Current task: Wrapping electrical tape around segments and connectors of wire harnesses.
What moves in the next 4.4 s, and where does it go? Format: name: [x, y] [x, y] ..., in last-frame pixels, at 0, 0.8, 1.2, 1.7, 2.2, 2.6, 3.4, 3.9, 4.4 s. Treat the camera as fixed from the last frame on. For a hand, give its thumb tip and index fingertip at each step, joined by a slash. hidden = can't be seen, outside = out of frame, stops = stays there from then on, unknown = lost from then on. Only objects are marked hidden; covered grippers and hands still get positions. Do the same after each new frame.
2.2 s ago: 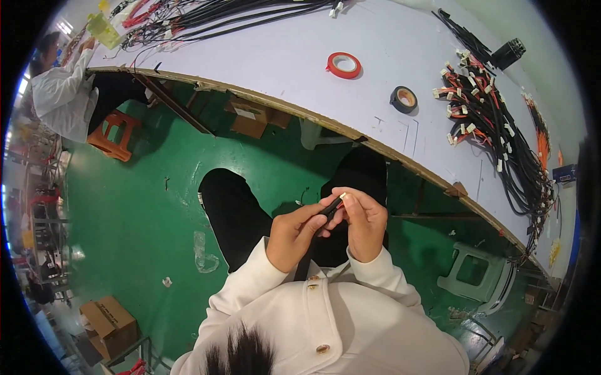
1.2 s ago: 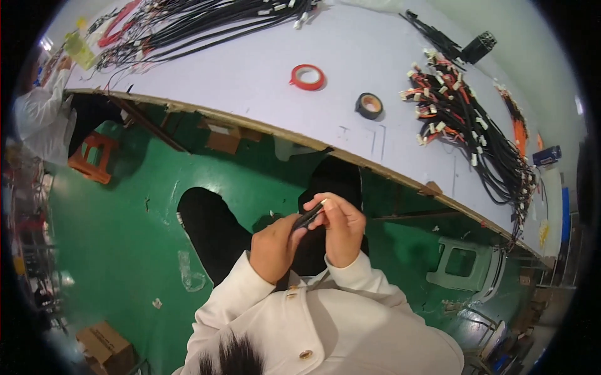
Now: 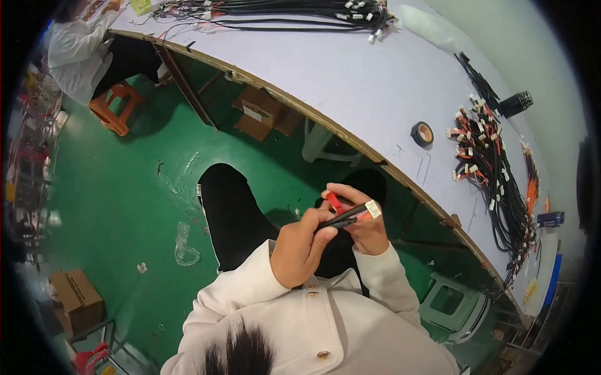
black wire harness with white connectors: [340, 220] [346, 235] [350, 235] [339, 220] [344, 207] [327, 223] [327, 222] [316, 214] [268, 166]
red tape roll: [334, 202] [343, 215] [339, 213] [343, 239] [333, 221] [340, 211] [321, 215] [324, 225] hidden
left hand: [333, 229]/[330, 220] [338, 243]/[334, 230] [336, 242]/[335, 228] [322, 232]/[326, 219] [304, 231]/[318, 212] [316, 234]/[319, 226] [313, 236]/[316, 227] [307, 220]/[304, 215] [264, 175]/[264, 176]
right hand: [339, 225]/[332, 188] [343, 253]/[339, 223] [341, 256]/[337, 235] [341, 254]/[335, 218] [335, 259]/[337, 222] [335, 231]/[343, 219] [332, 221]/[337, 222] [309, 239]/[306, 211] [277, 277]/[287, 272]

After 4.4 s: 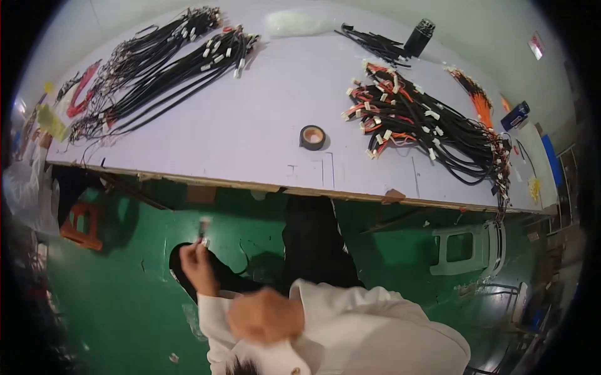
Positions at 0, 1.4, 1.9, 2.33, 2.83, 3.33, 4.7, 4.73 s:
black wire harness with white connectors: [201, 236] [212, 216] [227, 218] [227, 218] [247, 222] [242, 251] [255, 255] [255, 255]
left hand: [202, 245]/[202, 246] [211, 222]/[221, 214] [223, 227]/[235, 221] [222, 227]/[234, 214] [239, 237]/[257, 212] [235, 258]/[250, 244] [247, 265]/[252, 248] [247, 265]/[251, 248]
right hand: [237, 326]/[244, 320] [390, 76]/[389, 74] [388, 78]/[387, 74] [408, 65]/[408, 67] [364, 138]/[366, 136] [278, 269]/[270, 273] [266, 279]/[264, 272] [266, 278]/[264, 271]

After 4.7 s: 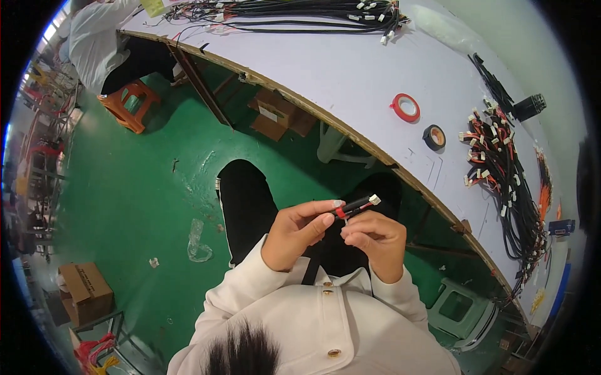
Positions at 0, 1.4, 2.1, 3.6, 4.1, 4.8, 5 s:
black wire harness with white connectors: [342, 213] [340, 216] [341, 244] [343, 250] [341, 254] [239, 208] [257, 230]
white zip tie: [345, 220] [335, 206] [341, 233] [340, 239] [337, 246] hidden hidden
left hand: [331, 219]/[340, 204] [329, 223]/[336, 212] [332, 247]/[340, 238] [340, 258]/[342, 243] [337, 263]/[338, 248] [132, 173]/[126, 161] [156, 206]/[150, 200]
right hand: [344, 240]/[345, 233] [391, 215]/[389, 223] [343, 218]/[341, 217] [347, 225]/[340, 220] [341, 226]/[342, 229] [323, 236]/[318, 224] [353, 236]/[349, 224]

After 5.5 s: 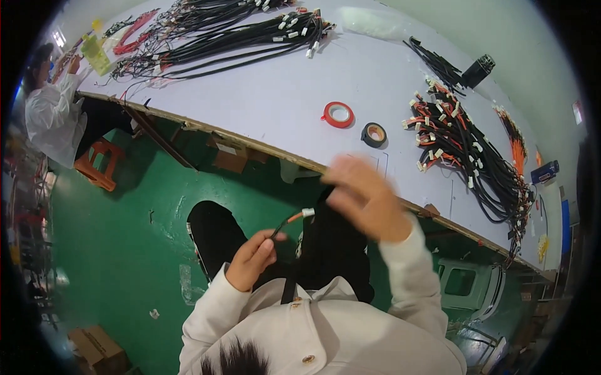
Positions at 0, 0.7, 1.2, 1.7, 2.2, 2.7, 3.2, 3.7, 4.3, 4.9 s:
black wire harness with white connectors: [277, 232] [296, 237] [306, 256] [307, 259] [311, 258] [303, 251] [302, 252] [300, 245] [305, 259] [298, 254]
black tape roll: [374, 135] [332, 202] [300, 249] [307, 259] [313, 261] [307, 263] [294, 235] [303, 258] [302, 250] [305, 236]
left hand: [274, 244]/[287, 237] [285, 247]/[288, 222] [296, 261]/[292, 226] [297, 264]/[293, 227] [299, 261]/[288, 225] [289, 253]/[291, 245] [290, 253]/[290, 255] [284, 248]/[285, 244] [295, 258]/[294, 272] [292, 259]/[295, 251]
right hand: [336, 200]/[333, 178] [308, 252]/[300, 253] [308, 264]/[293, 238] [311, 275]/[298, 246] [314, 278]/[300, 254] [302, 279]/[299, 248] [314, 264]/[316, 240] [299, 274]/[293, 256] [307, 268]/[300, 229] [346, 244]/[320, 251]

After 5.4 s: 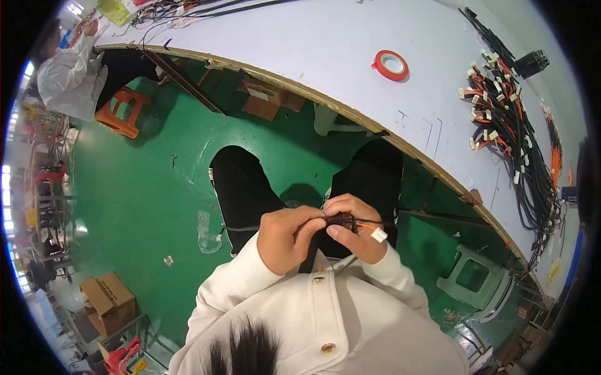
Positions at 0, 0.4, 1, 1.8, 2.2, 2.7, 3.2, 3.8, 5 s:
black wire harness with white connectors: [329, 219] [285, 172] [165, 137] outside hidden hidden hidden hidden hidden
black tape roll: [344, 224] hidden hidden [439, 102] stops
black wire harness with white connectors: hidden hidden hidden hidden [524, 119] [483, 239] [467, 222] [169, 185] [329, 199]
left hand: [319, 221]/[319, 218] [283, 176]/[285, 176] [125, 147]/[150, 138] [169, 28]/[177, 24] [316, 120]/[331, 116] [416, 211]/[423, 207] [329, 152]/[343, 165] [111, 153]/[114, 143] [325, 205]/[338, 205]
right hand: [325, 235]/[327, 210] [326, 244]/[330, 251] [413, 113]/[427, 90] outside [521, 120]/[523, 120] [431, 220]/[441, 209] [559, 228]/[561, 226] [286, 193]/[272, 176] [338, 185]/[340, 195]

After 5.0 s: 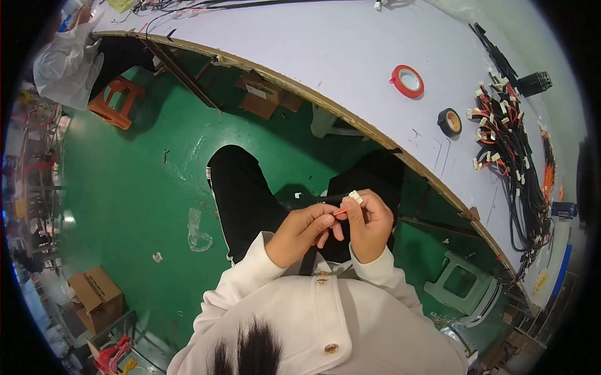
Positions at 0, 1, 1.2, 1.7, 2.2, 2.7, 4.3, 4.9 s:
black tape roll: [450, 122] [450, 122] [450, 122] [450, 122] [450, 122] [350, 224] [318, 202] [329, 216]
black wire harness with white connectors: [336, 212] [338, 211] [336, 214] [337, 207] [333, 206] [334, 216] [330, 210] [336, 227]
left hand: [332, 218]/[345, 217] [334, 217]/[344, 220] [331, 220]/[341, 221] [330, 219]/[335, 227] [326, 213]/[338, 204] [330, 222]/[338, 198] [316, 225]/[315, 191] [326, 232]/[319, 182]
right hand: [347, 199]/[348, 208] [348, 208]/[343, 210] [347, 210]/[340, 214] [346, 207]/[338, 214] [453, 139]/[460, 111] [339, 229]/[332, 225] [361, 232]/[341, 217] [332, 238]/[325, 190]

